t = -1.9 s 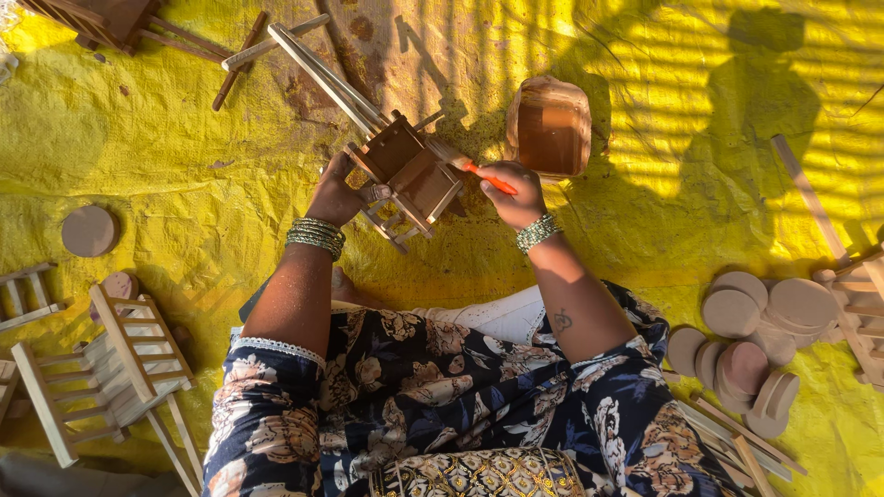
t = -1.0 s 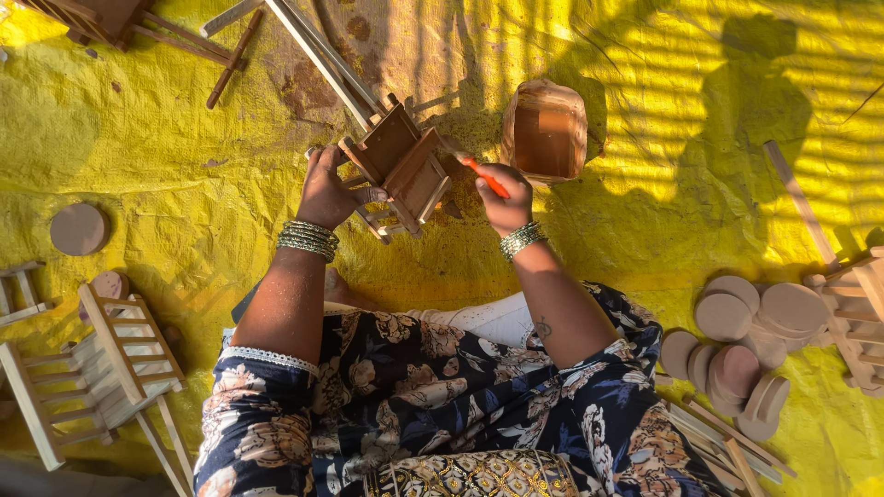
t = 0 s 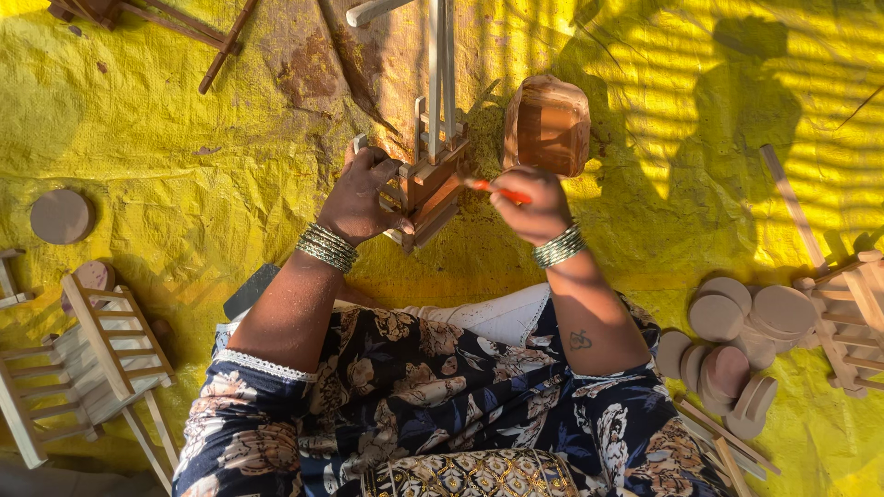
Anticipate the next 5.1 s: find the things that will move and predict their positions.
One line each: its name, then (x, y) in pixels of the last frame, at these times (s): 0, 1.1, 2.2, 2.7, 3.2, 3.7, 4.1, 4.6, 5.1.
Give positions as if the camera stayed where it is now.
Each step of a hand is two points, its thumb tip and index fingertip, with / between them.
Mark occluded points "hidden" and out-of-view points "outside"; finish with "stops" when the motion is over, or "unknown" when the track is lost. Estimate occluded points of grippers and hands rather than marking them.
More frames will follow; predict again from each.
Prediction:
partly stained wooden toy cart: (431, 185) (418, 169) (397, 148) (392, 150) (388, 149) (387, 150) (383, 148) (382, 151) (380, 155)
orange-handled paintbrush: (490, 188) (486, 183) (477, 164) (448, 195) (462, 193) (468, 189) (477, 180) (477, 171) (436, 205)
left hand: (407, 230)/(401, 166) (405, 216)/(383, 146) (391, 184)/(359, 132) (386, 181)/(342, 128) (380, 180)/(337, 129) (384, 167)/(348, 141) (378, 157)/(345, 151) (376, 160)/(344, 154) (353, 154)/(345, 151)
right hand: (495, 194)/(495, 188) (512, 184)/(505, 179) (494, 168)/(490, 161) (471, 200)/(467, 191) (479, 206)/(477, 196) (486, 205)/(485, 192) (491, 189)/(489, 183) (494, 178)/(492, 171) (450, 215)/(443, 203)

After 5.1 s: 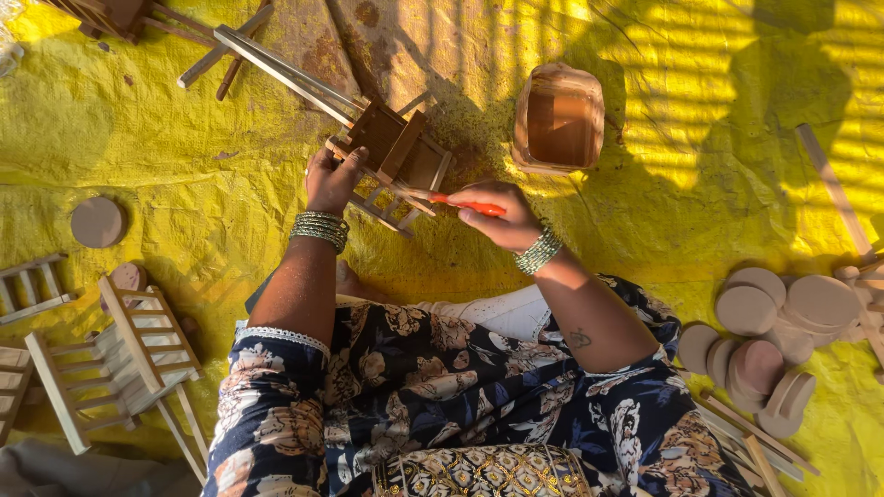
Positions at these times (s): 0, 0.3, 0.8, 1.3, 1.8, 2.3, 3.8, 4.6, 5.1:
partly stained wooden toy cart: (392, 152) (402, 155) (401, 157) (407, 157) (402, 154) (406, 158) (414, 162) (404, 152) (404, 149)
orange-handled paintbrush: (447, 200) (469, 175) (444, 206) (493, 166) (450, 200) (465, 199) (598, 145) (582, 155) (500, 174)
left hand: (365, 152)/(358, 150) (370, 167)/(365, 153) (370, 165)/(364, 154) (376, 161)/(357, 140) (371, 160)/(360, 142) (374, 163)/(360, 141) (384, 167)/(362, 143) (377, 158)/(357, 137) (377, 156)/(358, 137)
right hand: (461, 210)/(454, 198) (485, 162)/(477, 165) (451, 213)/(452, 207) (503, 165)/(504, 161) (467, 202)/(462, 196) (469, 200)/(469, 196) (606, 138)/(608, 137) (591, 148)/(589, 147) (524, 161)/(519, 165)

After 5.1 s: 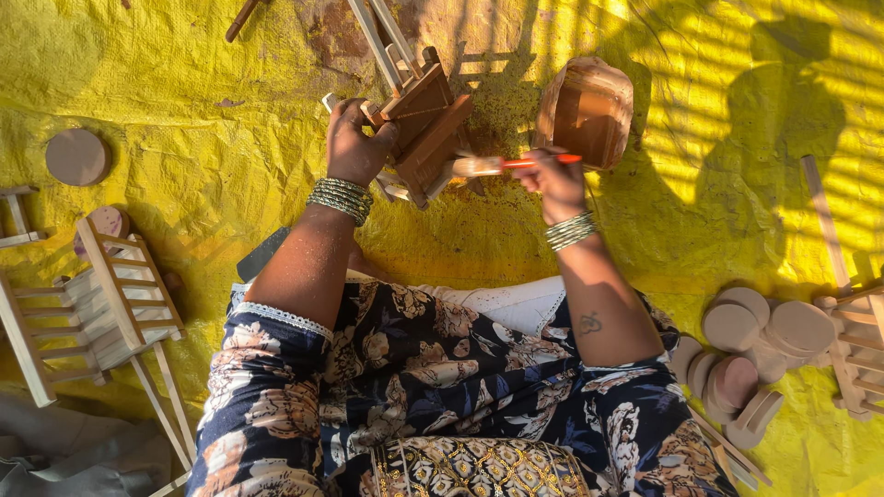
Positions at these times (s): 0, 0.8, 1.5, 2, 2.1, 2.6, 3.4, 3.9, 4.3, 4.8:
partly stained wooden toy cart: (421, 124) (434, 128) (426, 125) (418, 116) (417, 114) (421, 119) (444, 143) (440, 142) (422, 118) (422, 118)
orange-handled paintbrush: (514, 164) (499, 179) (493, 175) (473, 187) (483, 182) (487, 167) (506, 178) (512, 170) (469, 193) (465, 194)
left hand: (393, 128)/(375, 105) (408, 137)/(384, 110) (402, 129)/(384, 112) (392, 124)/(373, 111) (392, 122)/(372, 108) (393, 124)/(369, 104) (418, 150)/(403, 119) (415, 146)/(400, 117) (390, 124)/(366, 102) (392, 124)/(367, 100)
right hand: (541, 155)/(534, 158) (516, 163)/(512, 176) (515, 171)/(511, 169) (489, 196)/(484, 187) (501, 184)/(495, 176) (498, 184)/(496, 174) (523, 163)/(515, 170) (526, 169)/(519, 168) (488, 199)/(481, 193) (482, 191)/(477, 191)

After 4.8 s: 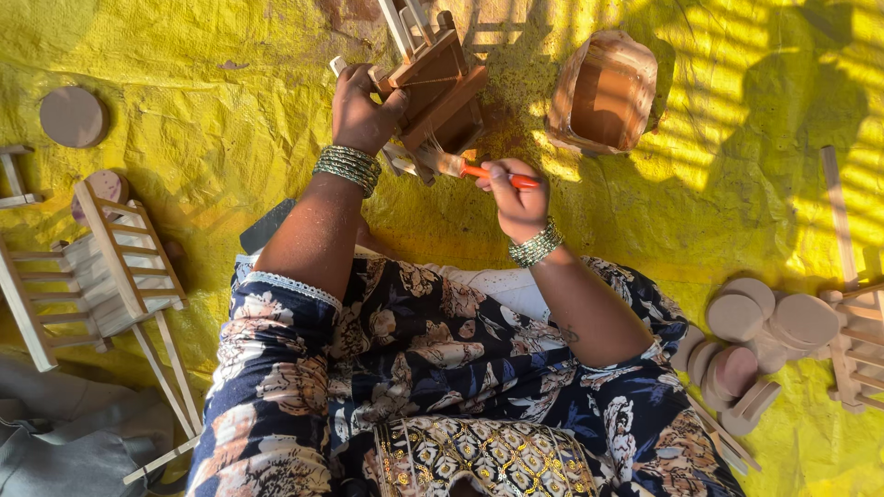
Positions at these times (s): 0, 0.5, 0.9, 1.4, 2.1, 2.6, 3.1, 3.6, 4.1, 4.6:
partly stained wooden toy cart: (434, 90) (435, 98) (449, 103) (448, 103) (444, 102) (439, 91) (438, 94) (443, 99) (444, 100) (466, 122)
orange-handled paintbrush: (475, 171) (489, 173) (477, 172) (533, 122) (528, 127) (496, 154) (492, 162) (524, 123) (531, 124) (499, 170)
left hand: (403, 95)/(377, 68) (407, 97)/(380, 70) (425, 107)/(405, 77) (423, 104)/(406, 82) (419, 100)/(400, 79) (411, 97)/(387, 75) (411, 97)/(386, 78) (414, 102)/(393, 77) (418, 102)/(399, 82) (451, 138)/(443, 115)
right hand: (493, 169)/(487, 168) (497, 164)/(495, 168) (488, 157)/(484, 166) (545, 119)/(542, 124) (540, 122)/(534, 134) (521, 137)/(512, 145) (507, 150)/(501, 160) (531, 128)/(527, 127) (551, 133)/(542, 130) (515, 161)/(508, 164)

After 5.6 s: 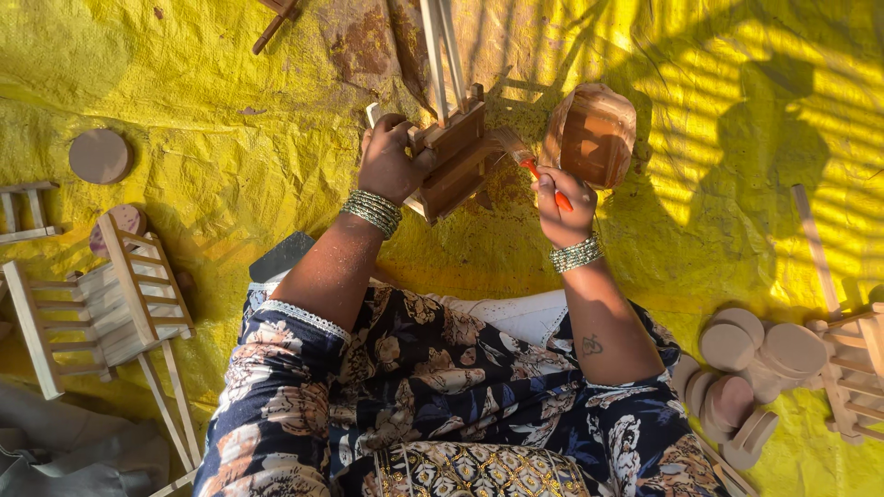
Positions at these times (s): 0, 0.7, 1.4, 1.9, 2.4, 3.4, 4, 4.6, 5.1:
partly stained wooden toy cart: (450, 153) (423, 132) (420, 134) (430, 134) (441, 140) (394, 131) (393, 133) (406, 134) (411, 132)
orange-handled paintbrush: (532, 167) (497, 163) (494, 167) (524, 166) (499, 199) (504, 161) (489, 181) (502, 160) (488, 207)
left hand: (429, 156)/(417, 133) (399, 131)/(388, 123) (397, 132)/(382, 123) (420, 152)/(370, 113) (423, 156)/(386, 113) (371, 129)/(350, 120) (371, 130)/(350, 123) (390, 132)/(366, 126) (393, 131)/(370, 123)
right hand: (538, 178)/(530, 177) (506, 183)/(502, 173) (499, 179)/(495, 172) (527, 169)/(521, 169) (516, 187)/(510, 192) (515, 172)/(510, 166) (502, 180)/(498, 178) (517, 159)/(507, 155) (505, 213)/(497, 205)

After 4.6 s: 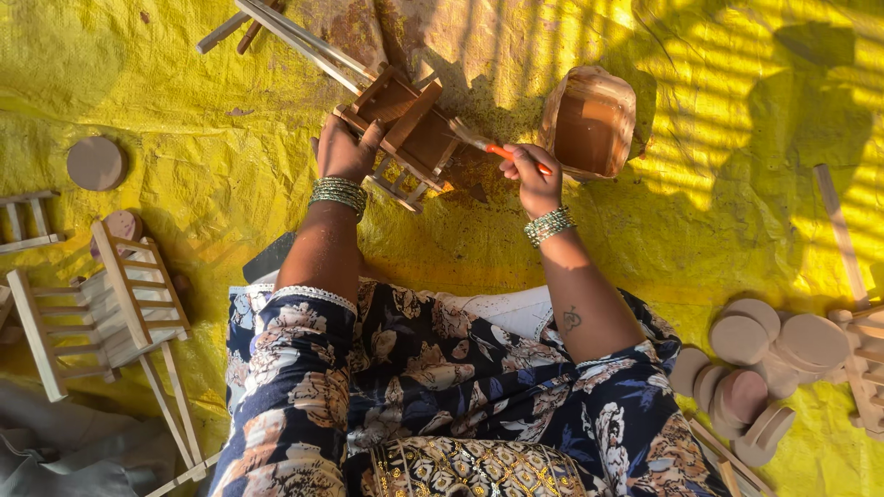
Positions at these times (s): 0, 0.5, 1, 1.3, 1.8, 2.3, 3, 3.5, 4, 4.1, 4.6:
partly stained wooden toy cart: (398, 127) (403, 124) (400, 123) (399, 123) (397, 125) (392, 123) (405, 106) (400, 100) (400, 99) (407, 103) (411, 111)
orange-handled paintbrush: (497, 149) (481, 199) (490, 191) (490, 185) (488, 180) (510, 168) (531, 150) (495, 193) (512, 179) (526, 154) (521, 163)
left hand: (381, 126)/(357, 120) (384, 124)/(361, 117) (387, 122)/(360, 118) (386, 120)/(359, 112) (381, 123)/(355, 118) (345, 98)/(347, 120) (341, 102)/(363, 115) (323, 109)/(344, 98) (323, 111)/(347, 104) (333, 111)/(353, 104) (335, 111)/(357, 106)
right hand: (513, 148)/(502, 144) (498, 205)/(490, 197) (502, 214)/(493, 208) (501, 210)/(493, 200) (512, 189)/(505, 180) (535, 186)/(522, 175) (551, 179)/(534, 165) (543, 193)/(521, 184) (551, 194)/(529, 182) (555, 187)/(534, 174) (543, 189)/(530, 177)

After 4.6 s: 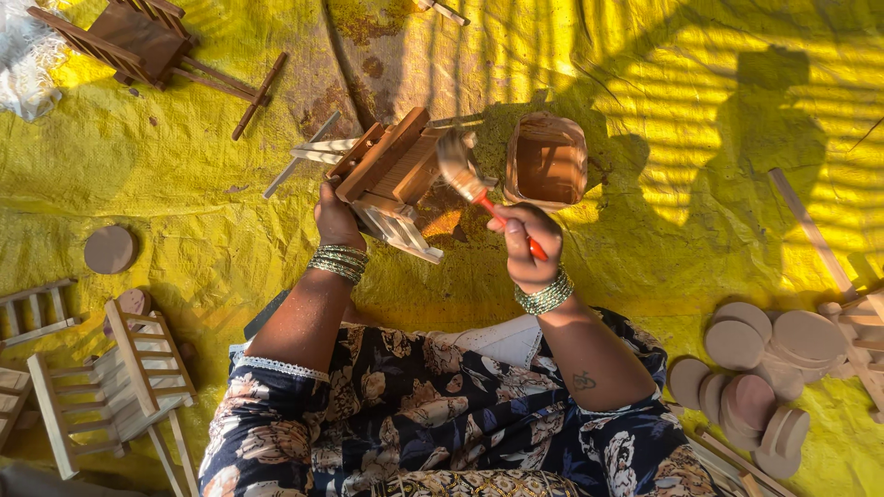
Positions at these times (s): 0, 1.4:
orange-handled paintbrush: (486, 203) (506, 189)
right hand: (509, 223)/(496, 215) (522, 213)/(513, 201)

